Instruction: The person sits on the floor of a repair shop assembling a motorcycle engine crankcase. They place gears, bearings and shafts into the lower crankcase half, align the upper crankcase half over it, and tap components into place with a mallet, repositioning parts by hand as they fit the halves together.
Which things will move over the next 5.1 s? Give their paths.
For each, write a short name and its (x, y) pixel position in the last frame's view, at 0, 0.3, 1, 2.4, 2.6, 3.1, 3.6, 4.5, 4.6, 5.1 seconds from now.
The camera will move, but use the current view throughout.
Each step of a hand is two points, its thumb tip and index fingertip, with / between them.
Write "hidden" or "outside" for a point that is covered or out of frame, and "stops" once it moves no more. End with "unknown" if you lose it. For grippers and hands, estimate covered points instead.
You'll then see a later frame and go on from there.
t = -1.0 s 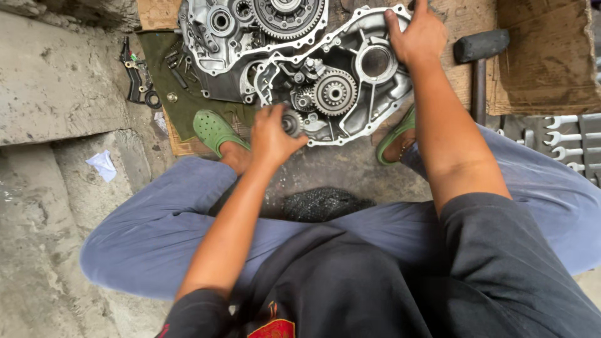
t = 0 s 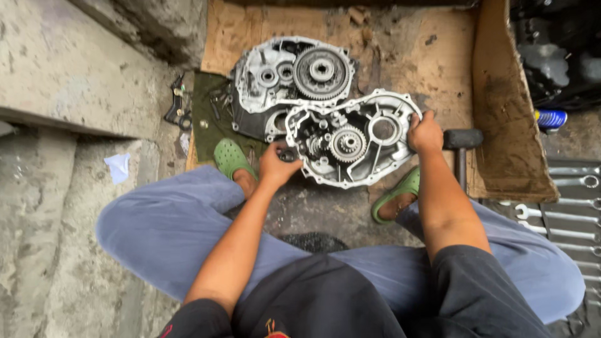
small steel gear: (287, 154) (291, 149) (326, 158) (289, 147) (287, 142) hidden hidden (350, 94) (369, 101) (365, 108)
left hand: (301, 160)/(283, 147) (307, 153)/(291, 142) (334, 170)/(321, 150) (301, 141)/(292, 141) (300, 136)/(290, 138) (300, 137)/(292, 140) (296, 136)/(290, 140) (351, 102)/(343, 69) (321, 79)/(312, 51) (263, 78)/(258, 70)
right hand: (414, 113)/(425, 117) (423, 131)/(434, 135) (425, 135)/(432, 139) (420, 135)/(432, 123) (421, 140)/(431, 131) (420, 134)/(431, 124) (416, 127)/(439, 114) (371, 78)/(353, 78) (387, 84)/(369, 84) (389, 94)/(369, 94)

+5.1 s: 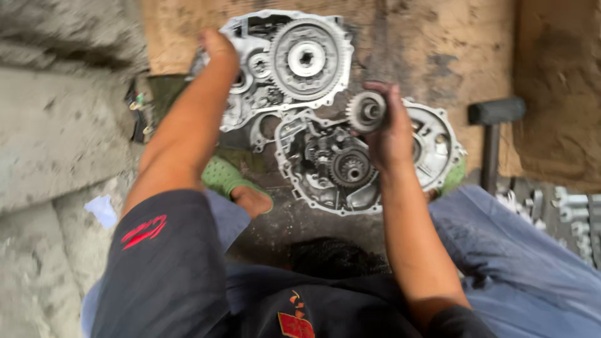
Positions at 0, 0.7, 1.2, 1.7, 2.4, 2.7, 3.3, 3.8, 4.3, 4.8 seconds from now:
small steel gear: (366, 112) (368, 106) (398, 89) (395, 80) (405, 120) (408, 122) (402, 126) (335, 177) (320, 167) (322, 157)
short steel shaft: hidden hidden hidden (261, 105) (312, 165) (318, 162) (321, 163) (315, 176) hidden hidden
left hand: (224, 61)/(215, 51) (224, 72)/(211, 69) outside (260, 124)/(267, 120) (319, 170)/(317, 158) (323, 168)/(322, 157) (325, 166)/(325, 157) (306, 170)/(314, 162) (313, 159)/(313, 152) (315, 156)/(315, 148)
right hand: (399, 89)/(369, 89) (404, 85)/(368, 83) (438, 66)/(399, 65) (408, 70)/(398, 44) (425, 106)/(409, 88) (428, 111)/(414, 94) (417, 113)/(404, 97) (339, 185)/(335, 151) (340, 167)/(338, 150) (344, 167)/(345, 159)

